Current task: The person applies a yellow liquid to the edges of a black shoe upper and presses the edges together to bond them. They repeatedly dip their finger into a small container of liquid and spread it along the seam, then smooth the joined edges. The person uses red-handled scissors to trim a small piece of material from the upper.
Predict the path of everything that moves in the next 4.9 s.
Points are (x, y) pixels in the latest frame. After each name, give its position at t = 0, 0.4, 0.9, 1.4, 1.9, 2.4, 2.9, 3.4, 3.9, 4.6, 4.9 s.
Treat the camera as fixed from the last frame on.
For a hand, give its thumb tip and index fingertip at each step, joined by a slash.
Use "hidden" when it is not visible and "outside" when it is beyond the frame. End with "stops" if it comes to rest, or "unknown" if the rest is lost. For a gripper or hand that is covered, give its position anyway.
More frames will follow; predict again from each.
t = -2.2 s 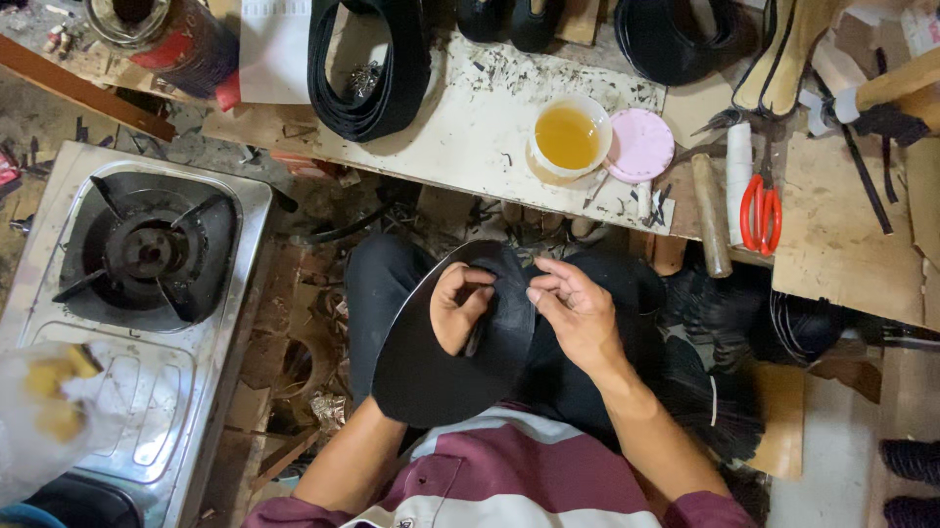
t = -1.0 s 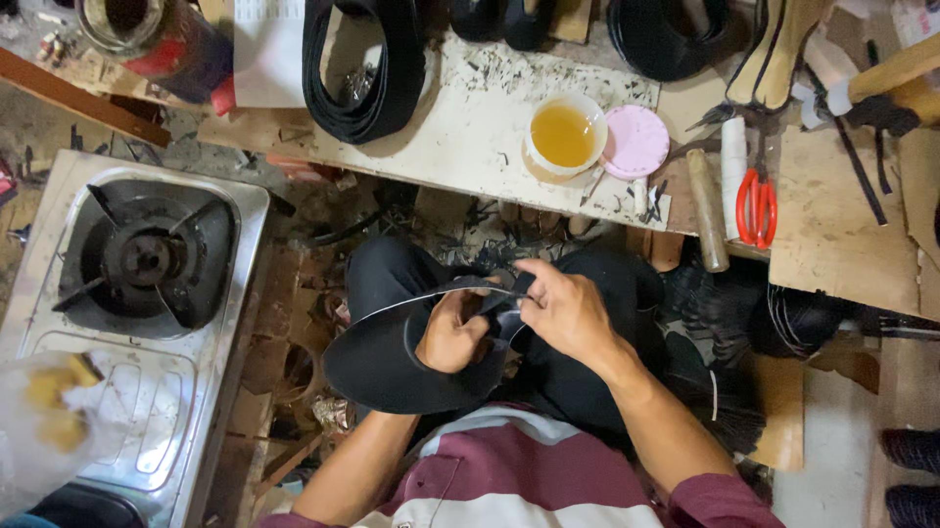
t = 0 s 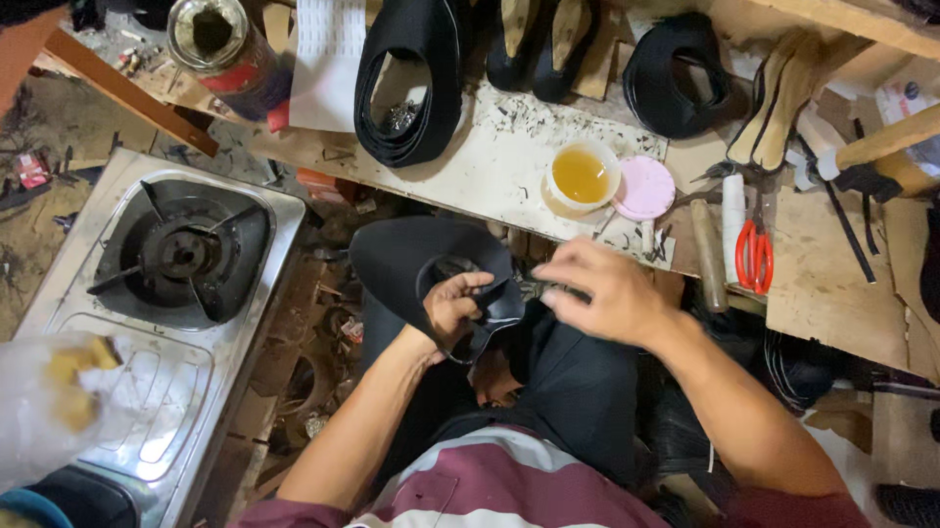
black shoe upper: (433, 282) (449, 282) (452, 304) (436, 305) (419, 327) (425, 329) (479, 326) (476, 333) (481, 323) (489, 336) (481, 350)
left hand: (484, 305)/(502, 271) (495, 309)/(512, 273) (494, 320)/(521, 281) (485, 312)/(501, 265) (466, 294)/(464, 245) (471, 292)/(469, 242) (509, 303)/(505, 258) (507, 299)/(504, 256) (507, 297)/(500, 248) (490, 296)/(475, 268) (500, 308)/(477, 283)
right hand: (554, 297)/(543, 273) (568, 308)/(530, 287) (562, 331)/(523, 319) (562, 332)/(521, 312) (558, 218)/(575, 174) (534, 315)/(518, 282) (534, 342)/(507, 318) (543, 330)/(517, 304) (547, 346)/(518, 325) (508, 318)/(527, 269) (514, 314)/(534, 272)

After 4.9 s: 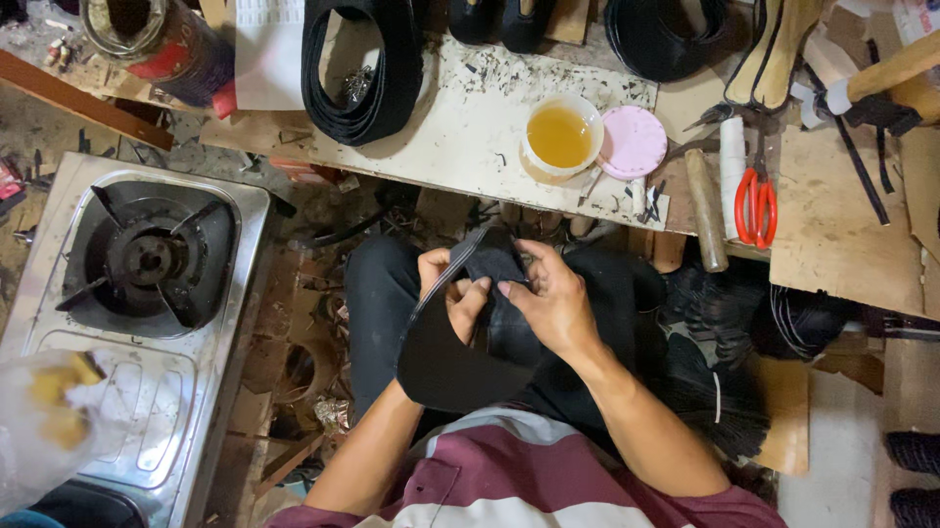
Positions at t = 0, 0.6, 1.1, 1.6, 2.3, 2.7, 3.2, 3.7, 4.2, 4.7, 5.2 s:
black shoe upper: (470, 326) (396, 300) (389, 323) (412, 304) (416, 293) (391, 275) (399, 324) (433, 332) (459, 318) (408, 296) (460, 296)
left hand: (486, 281)/(459, 256) (474, 286)/(478, 276) (455, 271)/(466, 270) (486, 268)/(501, 266) (475, 253)/(491, 251) (444, 264)/(443, 245) (458, 252)/(467, 244) (469, 245)/(480, 260) (439, 235)/(435, 212) (407, 209)/(402, 214) (477, 207)/(472, 207)
right hand: (502, 285)/(520, 238) (518, 213)/(541, 168) (547, 182)/(565, 183) (532, 275)/(510, 253) (539, 292)/(510, 281) (560, 200)/(559, 172) (510, 300)/(490, 264) (530, 294)/(503, 272) (538, 264)/(513, 253) (548, 172)/(563, 135) (528, 259)/(500, 234)

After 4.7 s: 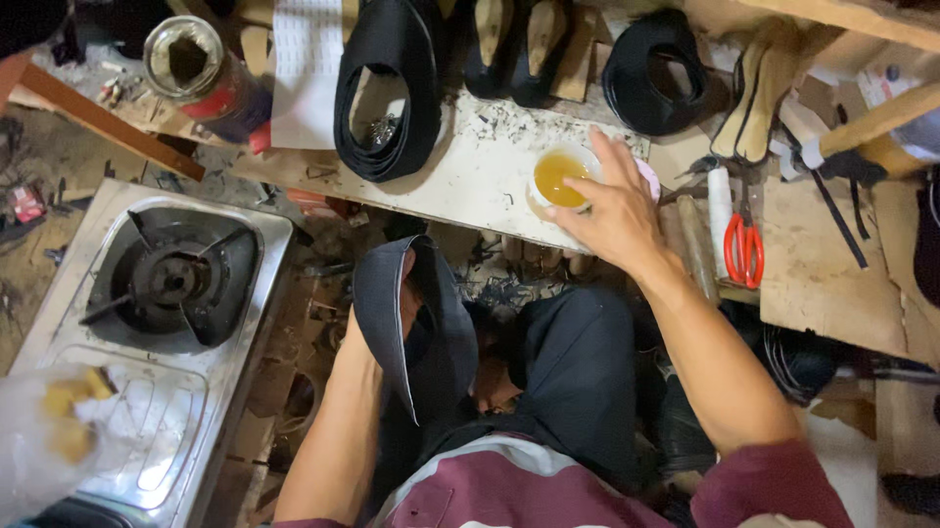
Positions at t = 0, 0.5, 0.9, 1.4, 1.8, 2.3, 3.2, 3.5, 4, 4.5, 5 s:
black shoe upper: (414, 326) (464, 327) (461, 329) (469, 314) (447, 309) (465, 329) (420, 305) (435, 313) (421, 307) (433, 315) (418, 342)
left hand: (417, 243)/(412, 248) (483, 244)/(478, 244) (479, 243)/(480, 235) (463, 244)/(479, 246) (478, 286)/(471, 307) (493, 299)/(487, 326) (446, 270)/(462, 253) (483, 310)/(498, 315) (466, 305)/(479, 314) (481, 313)/(497, 314) (483, 314)/(493, 319)
right hand: (549, 214)/(563, 182) (529, 294)/(504, 269) (546, 285)/(515, 274) (517, 307)/(514, 252) (564, 220)/(575, 199) (535, 308)/(508, 287) (534, 320)/(519, 299) (539, 256)/(537, 219) (557, 277)/(558, 266) (546, 331)/(519, 323) (543, 314)/(529, 294)

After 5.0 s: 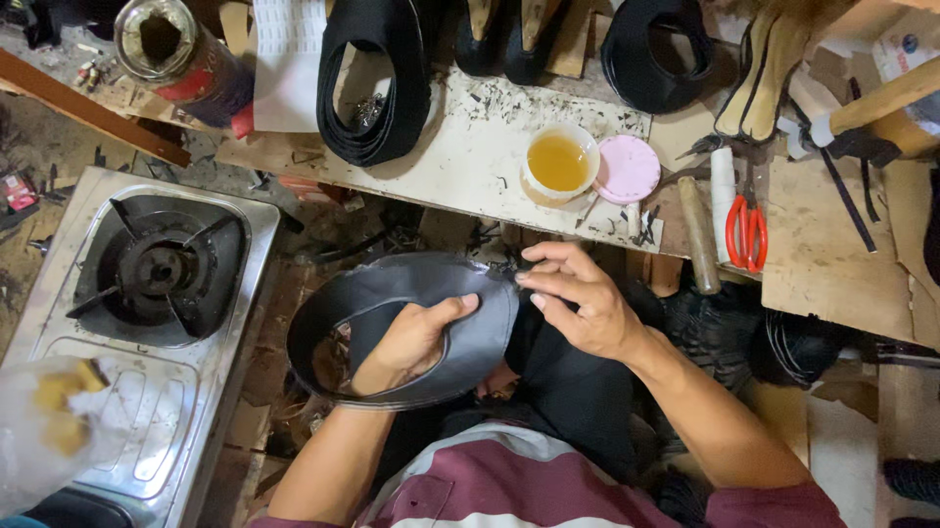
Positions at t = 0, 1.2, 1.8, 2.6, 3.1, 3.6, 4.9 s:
black shoe upper: (407, 330) (428, 308) (459, 327) (458, 329) (453, 314) (473, 320) (460, 292)
left hand: (474, 301)/(485, 305) (432, 255)/(436, 242) (475, 277)/(485, 262) (481, 277)/(487, 268) (464, 277)/(470, 260) (487, 285)/(498, 266) (491, 279)/(492, 290)
right hand: (535, 300)/(520, 280) (563, 210)/(569, 184) (533, 270)/(500, 251) (536, 229)/(534, 195) (549, 224)/(558, 223) (544, 293)/(516, 277) (533, 335)/(505, 329)

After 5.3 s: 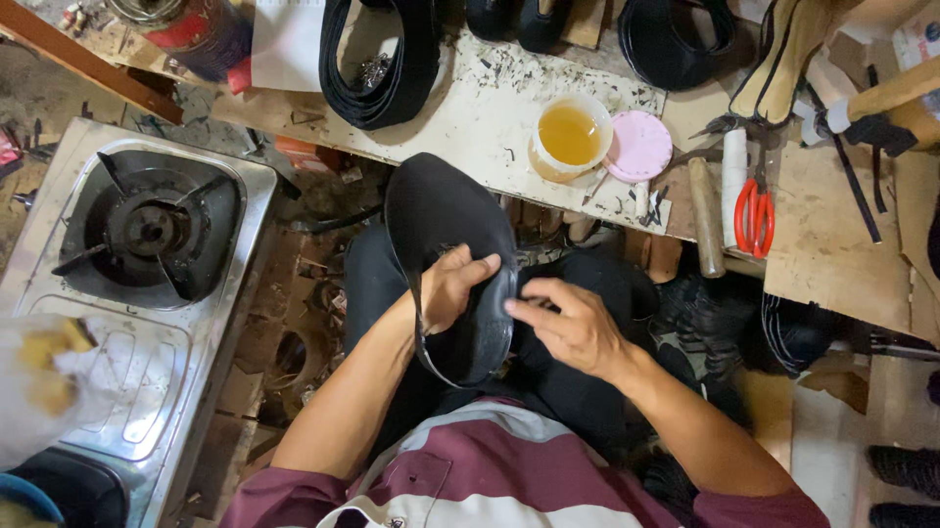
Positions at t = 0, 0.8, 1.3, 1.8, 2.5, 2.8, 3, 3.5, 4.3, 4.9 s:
black shoe upper: (451, 270) (543, 315) outside outside outside (625, 522) hidden hidden hidden hidden
black shoe upper: (379, 47) (379, 47) (379, 47) (379, 47) (379, 47) (379, 47) (379, 47) (379, 47) (381, 320) (437, 332)
left hand: (493, 257)/(478, 274) (532, 342)/(538, 336) (451, 336)/(455, 333) (453, 351)/(459, 352) (458, 372)/(469, 364) (486, 346)/(487, 331) (482, 298)/(484, 279) (367, 179)/(350, 132) (452, 266)/(452, 258) (510, 313)/(513, 305)
right hand: (536, 319)/(514, 306) (583, 421)/(651, 377) outside outside outside (604, 521)/(644, 515) (627, 478)/(659, 469) (675, 385)/(702, 382) (575, 330)/(589, 296) (551, 322)/(553, 283)

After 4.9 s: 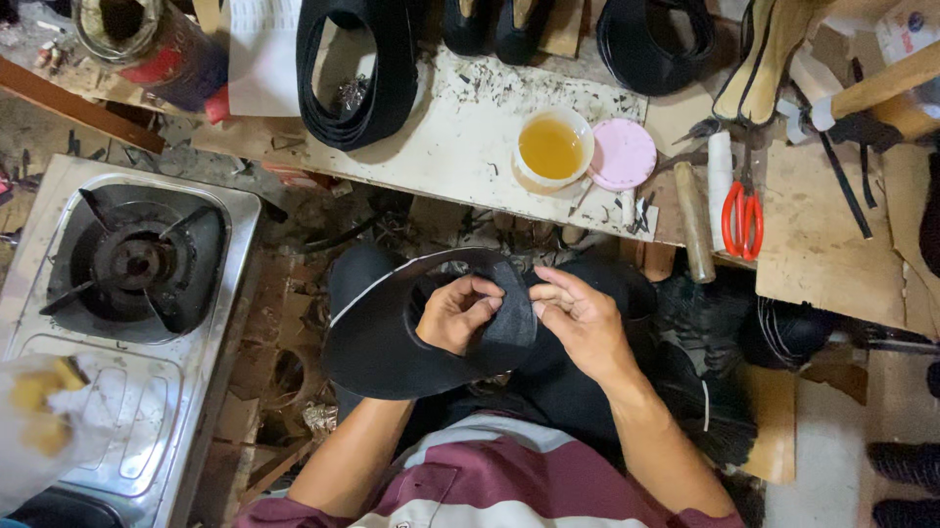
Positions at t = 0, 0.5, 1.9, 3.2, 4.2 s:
black shoe upper: (429, 324) (439, 343) (473, 324) (484, 312) (426, 329)
red-handled scissors: (743, 205) (743, 205) (574, 334) (560, 330) (754, 208)
left hand: (498, 302)/(501, 294) (502, 329)/(504, 301) (493, 295)/(485, 248) (496, 298)/(493, 250) (492, 304)/(491, 265)
right hand: (538, 308)/(539, 271) (537, 318)/(538, 279) (557, 381)/(604, 302) (553, 360)/(582, 301) (713, 230)/(754, 199)

